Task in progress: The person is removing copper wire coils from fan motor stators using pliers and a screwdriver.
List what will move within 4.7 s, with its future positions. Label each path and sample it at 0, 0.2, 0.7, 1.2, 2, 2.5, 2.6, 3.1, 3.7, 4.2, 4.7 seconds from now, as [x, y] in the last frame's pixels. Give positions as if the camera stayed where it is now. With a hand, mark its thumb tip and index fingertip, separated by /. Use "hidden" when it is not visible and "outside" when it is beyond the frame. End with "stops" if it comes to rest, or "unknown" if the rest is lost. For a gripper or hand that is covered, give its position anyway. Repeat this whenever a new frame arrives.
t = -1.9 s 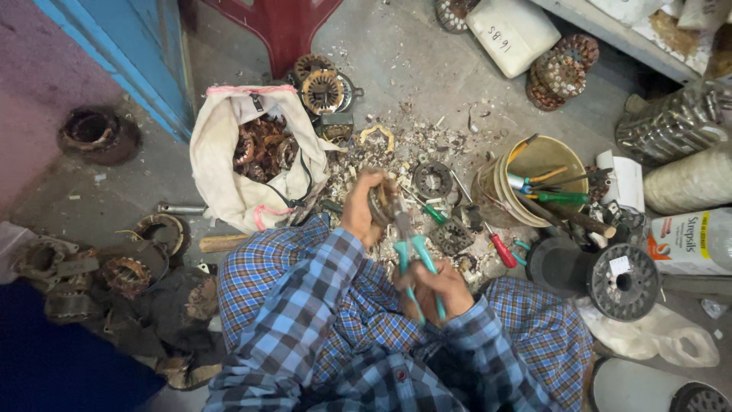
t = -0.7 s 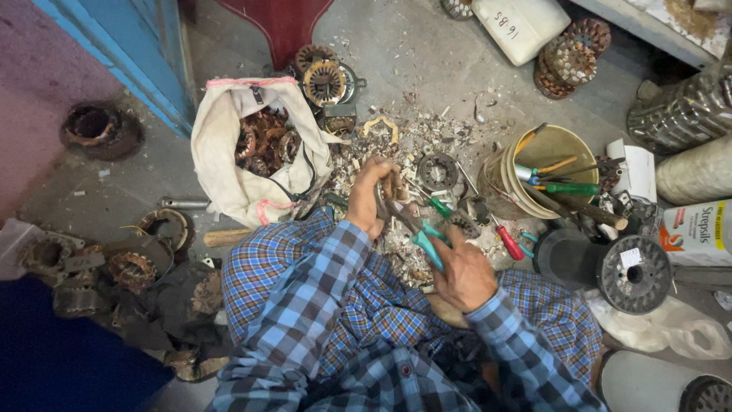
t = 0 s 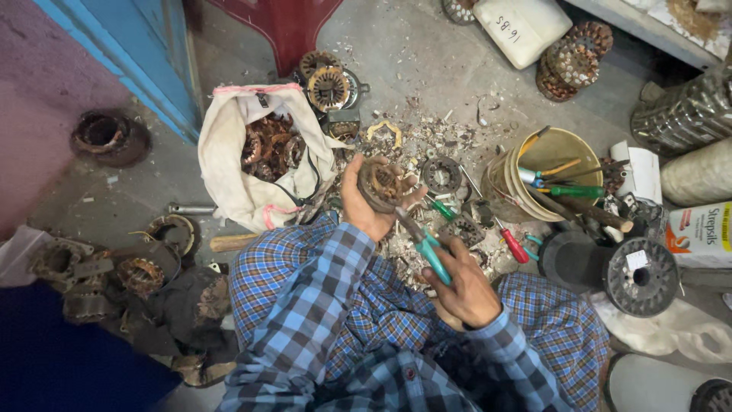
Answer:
round motor stator with copper windings: [382, 184] [378, 185] [374, 189] [363, 180] [358, 182] [357, 180] [357, 182] [328, 180] [331, 176] [339, 175] [343, 178]
teal-handled pliers: [423, 244] [427, 261] [432, 265] stops
red-handled screwdriver: [499, 224] [499, 224] [499, 224] [518, 244] [491, 324] [469, 300] [471, 305] [426, 310] [398, 309] [434, 304] [448, 296]
left hand: [355, 157]/[381, 165] [350, 158]/[375, 163] [348, 160]/[373, 168] [335, 157]/[364, 165] [334, 157]/[357, 164] [334, 154]/[356, 161] [335, 155]/[357, 163] [307, 162]/[324, 166] [305, 155]/[324, 158] [315, 154]/[335, 157] [324, 153]/[342, 162]
right hand: [427, 275]/[427, 248] [436, 284]/[433, 267] [498, 242]/[510, 230] [504, 241]/[516, 223] [481, 293]/[476, 275] [471, 297]/[468, 278] [467, 299]/[464, 277] [433, 298]/[424, 270] [420, 303]/[403, 280] [461, 291]/[433, 279] [471, 283]/[440, 275]

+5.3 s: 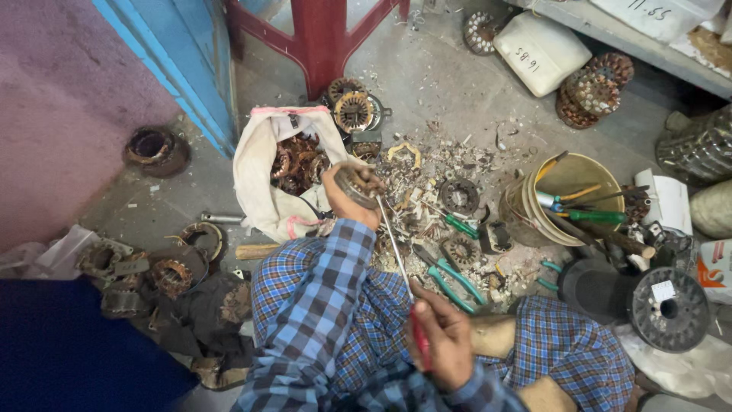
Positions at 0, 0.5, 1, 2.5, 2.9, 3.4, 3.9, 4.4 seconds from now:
round motor stator with copper windings: [358, 185] [317, 142] [384, 191] [397, 191] [388, 190] stops
teal-handled pliers: [445, 275] [445, 275] [445, 275] [430, 250] [411, 252] [430, 244] [406, 250] [437, 245]
red-handled screwdriver: [405, 280] [437, 213] [507, 241] [542, 285] stops
left hand: [336, 166]/[353, 171] [285, 130]/[295, 119] [360, 169]/[376, 174] [392, 170]/[398, 167] [370, 168]/[379, 165] [370, 166]/[380, 165] [360, 169]/[378, 169] [364, 162]/[379, 167]
right hand: [420, 308]/[408, 288] [454, 248]/[450, 227] [505, 274]/[508, 266] [429, 276]/[434, 260] [406, 273]/[397, 286] [430, 274]/[432, 245] [409, 268]/[397, 286] [437, 273]/[440, 248]

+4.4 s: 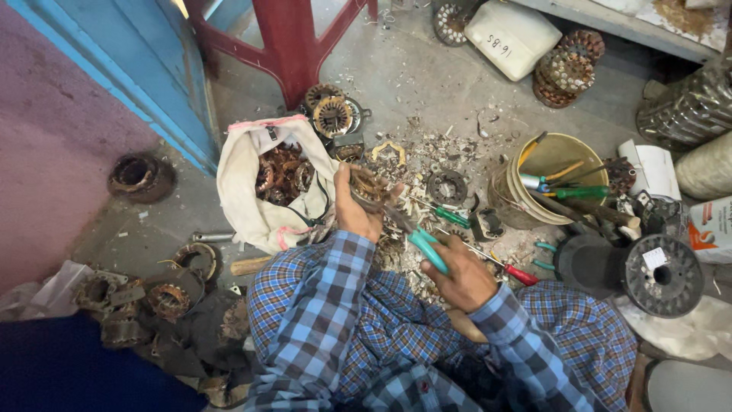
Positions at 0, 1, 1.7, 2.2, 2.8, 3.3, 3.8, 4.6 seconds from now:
round motor stator with copper windings: [367, 190] [376, 194] [367, 189] [381, 193] [375, 192] [390, 200] [378, 194] [393, 200]
teal-handled pliers: [420, 239] [403, 247] [425, 238] [414, 241] [428, 244] [434, 242] [416, 245] [435, 239]
left hand: [341, 168]/[356, 170] [366, 174]/[368, 169] [343, 172]/[355, 173] [370, 176]/[371, 168] [352, 177]/[369, 176] [373, 176]/[382, 174] [356, 174]/[376, 174] [370, 174]/[384, 175]
right hand: [425, 267]/[426, 242] [400, 270]/[399, 284] [426, 271]/[422, 246] [413, 262]/[413, 253] [425, 278]/[419, 246] [440, 267]/[438, 243] [423, 269]/[402, 256] [439, 272]/[436, 234]

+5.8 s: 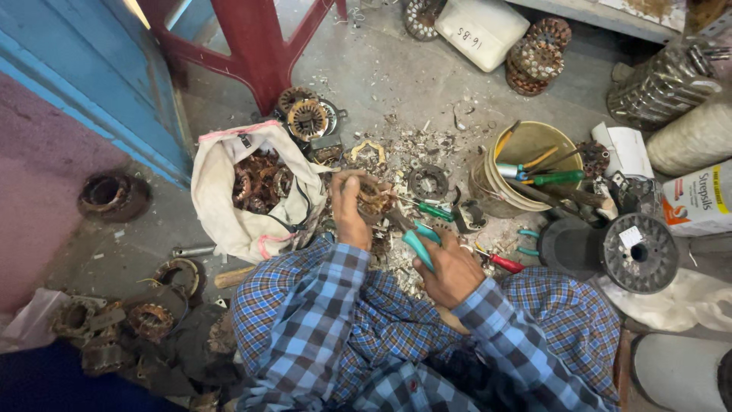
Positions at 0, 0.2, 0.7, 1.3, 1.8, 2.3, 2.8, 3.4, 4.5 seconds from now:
round motor stator with copper windings: [371, 199] [375, 208] [372, 193] [378, 199] [381, 206] [393, 219] [359, 212] [364, 217] [383, 215]
teal-handled pliers: [414, 235] [419, 229] [428, 222] [423, 233] [422, 240] [461, 213] [411, 230] [352, 199] [422, 242]
small clump of copper wire: hidden hidden hidden hidden hidden [461, 148] [381, 163] [304, 176] hidden
left hand: [351, 180]/[359, 176] [354, 185]/[369, 184] [327, 175]/[376, 182] [359, 177]/[363, 179] [368, 181]/[373, 181] [367, 193]/[398, 196] [335, 194]/[350, 194] [337, 191]/[359, 189] [378, 183]/[385, 189]
right hand: [417, 264]/[416, 233] [415, 262]/[408, 238] [436, 251]/[416, 236] [430, 264]/[427, 230] [422, 263]/[423, 252] [468, 222]/[444, 216] [408, 259]/[398, 237] [374, 232]/[360, 197] [434, 268]/[425, 236]

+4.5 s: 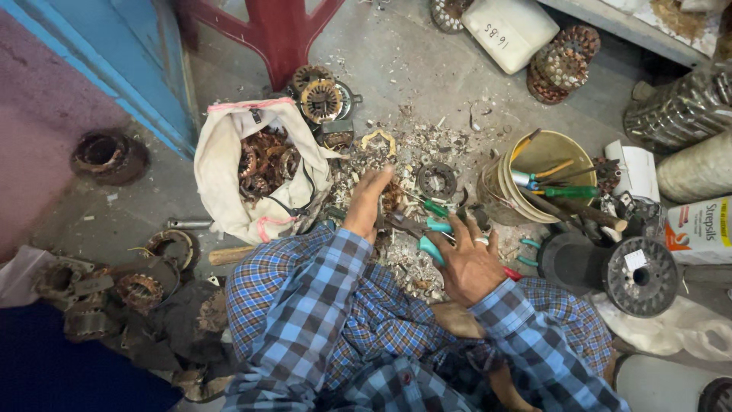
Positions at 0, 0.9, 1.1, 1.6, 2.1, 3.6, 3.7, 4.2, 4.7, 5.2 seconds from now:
round motor stator with copper windings: [389, 204] [376, 191] [376, 191] [387, 194] [382, 195] hidden hidden [387, 195] [389, 200] [375, 188]
teal-handled pliers: [426, 236] [404, 257] [414, 244] [420, 239] [419, 229] [310, 182] [349, 186] [426, 233] [415, 245] [413, 233]
left hand: [388, 170]/[393, 176] [356, 169]/[374, 171] [352, 167]/[372, 171] [392, 179]/[389, 173] [358, 170]/[378, 173] [361, 190]/[372, 174] [351, 180]/[368, 170] [366, 167]/[385, 174] [380, 175]/[390, 173] [362, 170]/[367, 164]
right hand: [434, 264]/[429, 230] [416, 269]/[397, 270] [406, 280]/[400, 247] [419, 267]/[419, 235] [419, 261]/[422, 228] [339, 212]/[318, 175] [360, 215]/[349, 182] [435, 259]/[427, 228] [410, 272]/[410, 259] [414, 264]/[416, 231]

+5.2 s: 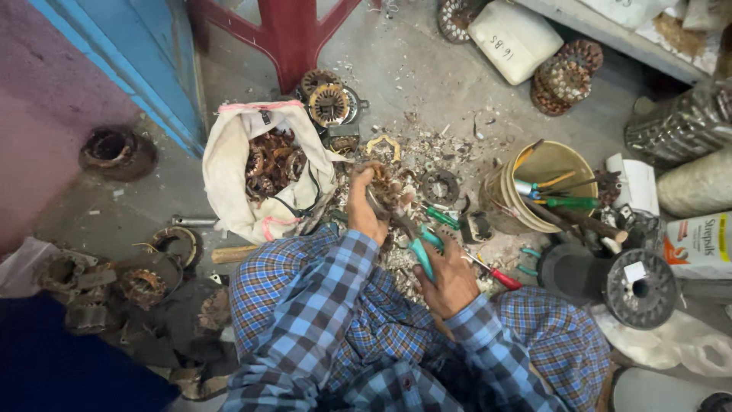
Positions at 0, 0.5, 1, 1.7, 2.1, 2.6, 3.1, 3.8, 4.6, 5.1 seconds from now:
teal-handled pliers: [417, 238] [414, 241] [414, 242] [419, 237] [430, 245] [418, 255] [448, 209] [433, 237] [402, 256] [424, 240]
left hand: [368, 175]/[374, 169] [381, 180]/[375, 166] [358, 176]/[361, 165] [373, 175]/[378, 172] [405, 189]/[388, 172] [372, 172]/[392, 179] [354, 165]/[371, 178] [400, 178]/[398, 171] [369, 174]/[377, 166] [404, 185]/[401, 171]
right hand: [417, 269]/[420, 237] [413, 264]/[414, 246] [406, 270]/[407, 240] [421, 274]/[424, 230] [426, 258]/[440, 240] [412, 279]/[407, 263] [458, 239]/[456, 204] [440, 269]/[434, 238] [409, 279]/[390, 278] [430, 276]/[427, 237]

